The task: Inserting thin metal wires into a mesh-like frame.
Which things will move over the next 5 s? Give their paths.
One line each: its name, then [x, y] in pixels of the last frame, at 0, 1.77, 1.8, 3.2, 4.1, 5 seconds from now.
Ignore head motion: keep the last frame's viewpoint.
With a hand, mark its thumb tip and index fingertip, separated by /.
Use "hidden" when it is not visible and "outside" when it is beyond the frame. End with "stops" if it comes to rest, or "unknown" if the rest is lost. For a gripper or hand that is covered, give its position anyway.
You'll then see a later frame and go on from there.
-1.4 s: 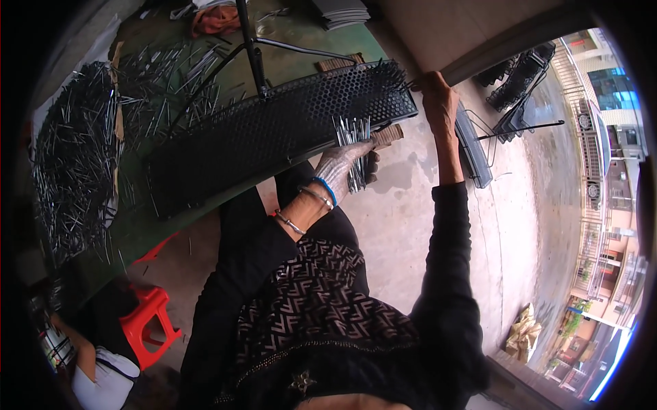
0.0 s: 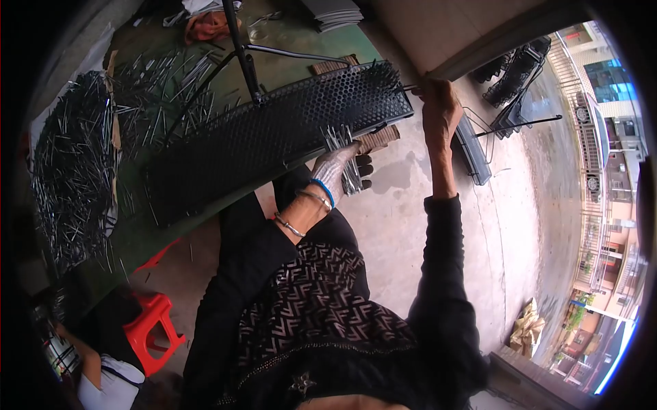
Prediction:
right hand: [430, 86]/[428, 83] [425, 103]/[424, 103] [434, 97]/[434, 97] [424, 90]/[417, 87] [428, 105]/[424, 106] [418, 83]/[422, 81]

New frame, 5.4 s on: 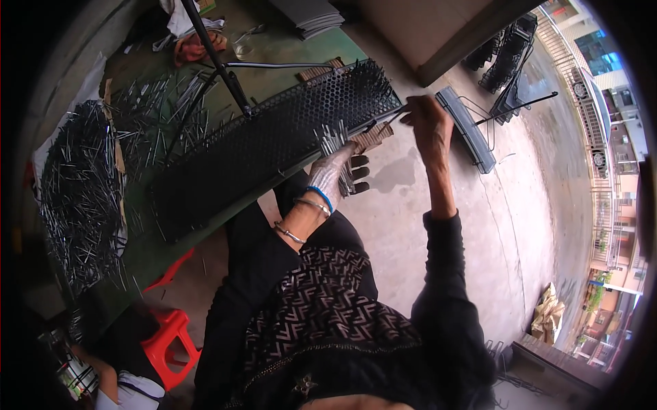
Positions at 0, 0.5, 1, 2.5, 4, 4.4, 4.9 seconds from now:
left hand: [354, 143]/[359, 149] [350, 147]/[354, 151] [360, 149]/[366, 151] [349, 149]/[356, 151] [362, 151]/[366, 160] [363, 153]/[366, 161] [359, 159]/[362, 164]
right hand: [412, 103]/[409, 101] [413, 83]/[406, 78] [407, 86]/[411, 82] [424, 85]/[421, 82] [371, 128]/[364, 132] [376, 128]/[368, 131] [426, 85]/[423, 84]

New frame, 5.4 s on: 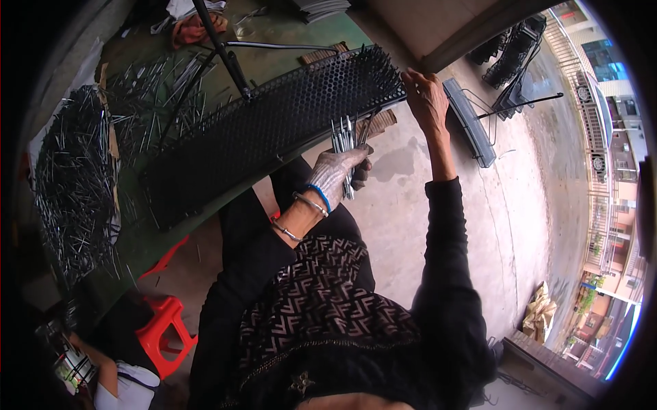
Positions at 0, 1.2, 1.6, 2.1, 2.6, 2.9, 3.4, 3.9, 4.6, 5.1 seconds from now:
bundle of thin metal wires: [345, 145] [339, 144] [339, 143] [338, 141] [340, 140] [336, 142] [323, 144] [328, 143] [324, 133] [324, 129]
left hand: [367, 150]/[370, 155] [356, 142]/[361, 143] [353, 139]/[360, 140] [351, 139]/[354, 143] [358, 138]/[362, 144] [355, 141]/[360, 144] [341, 135]/[346, 138] [343, 142]/[348, 144] [340, 133]/[346, 136] [339, 129]/[348, 133]
right hand: [409, 75]/[412, 70] [434, 80]/[430, 76] [427, 75]/[423, 74] [414, 85]/[404, 80] [391, 90]/[388, 97] [366, 116]/[361, 119] [398, 76]/[395, 75] [388, 40]/[388, 38] [366, 39]/[366, 36] [366, 57]/[374, 56]

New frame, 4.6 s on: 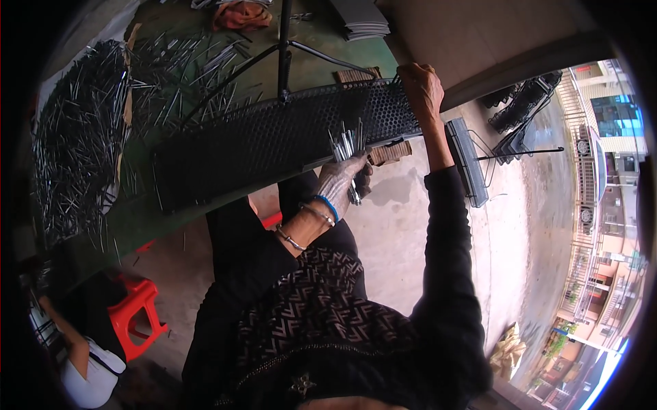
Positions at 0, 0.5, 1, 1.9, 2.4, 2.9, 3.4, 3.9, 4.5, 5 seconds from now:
right hand: [404, 70]/[403, 68] [402, 88]/[407, 88] [386, 134]/[380, 135] [418, 82]/[417, 79] [386, 129]/[381, 127] [440, 94]/[440, 92] [427, 85]/[427, 83] [429, 83]/[426, 80] [379, 141]/[375, 141] [428, 90]/[425, 87]

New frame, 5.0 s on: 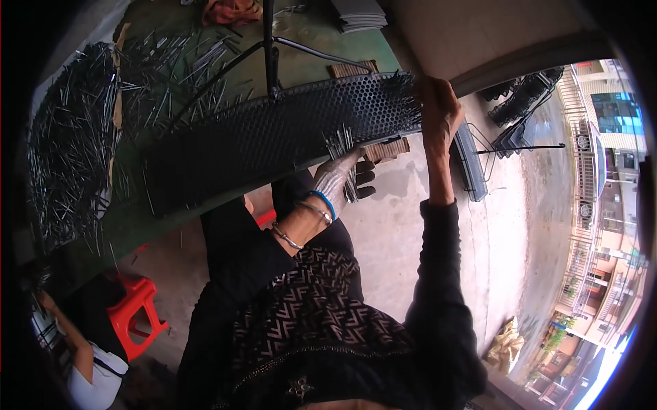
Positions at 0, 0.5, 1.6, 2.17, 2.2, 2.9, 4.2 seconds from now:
left hand: [361, 149]/[366, 153] [356, 151]/[361, 153] [356, 146]/[362, 151] [359, 147]/[364, 151] [360, 148]/[365, 152] [370, 158]/[374, 165] [358, 156]/[364, 159]
right hand: [426, 84]/[423, 81] [418, 73]/[419, 69] [403, 72]/[404, 67] [374, 123]/[371, 119] [377, 123]/[373, 120] [393, 132]/[391, 127] [428, 79]/[426, 82]

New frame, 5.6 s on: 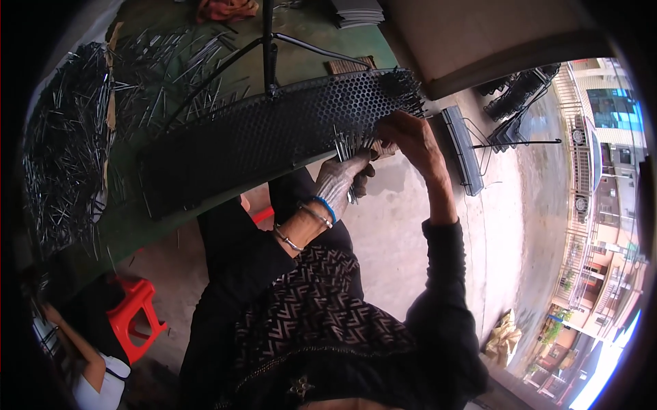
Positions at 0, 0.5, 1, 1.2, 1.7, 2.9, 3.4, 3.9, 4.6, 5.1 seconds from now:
left hand: [369, 153]/[373, 158] [357, 151]/[364, 154] [363, 150]/[368, 157] [366, 152]/[369, 160] [359, 145]/[362, 152] [352, 150]/[360, 155] [360, 151]/[363, 161] [352, 154]/[357, 157] [357, 151]/[364, 153] [362, 157]/[366, 160]
right hand: [386, 127]/[379, 126] [440, 92]/[439, 88] [409, 99]/[414, 93] [377, 133]/[372, 131] [420, 99]/[415, 95] [394, 74]/[397, 67] [370, 133]/[367, 137] [419, 77]/[418, 74] [397, 83]/[397, 75] [374, 132]/[369, 136]

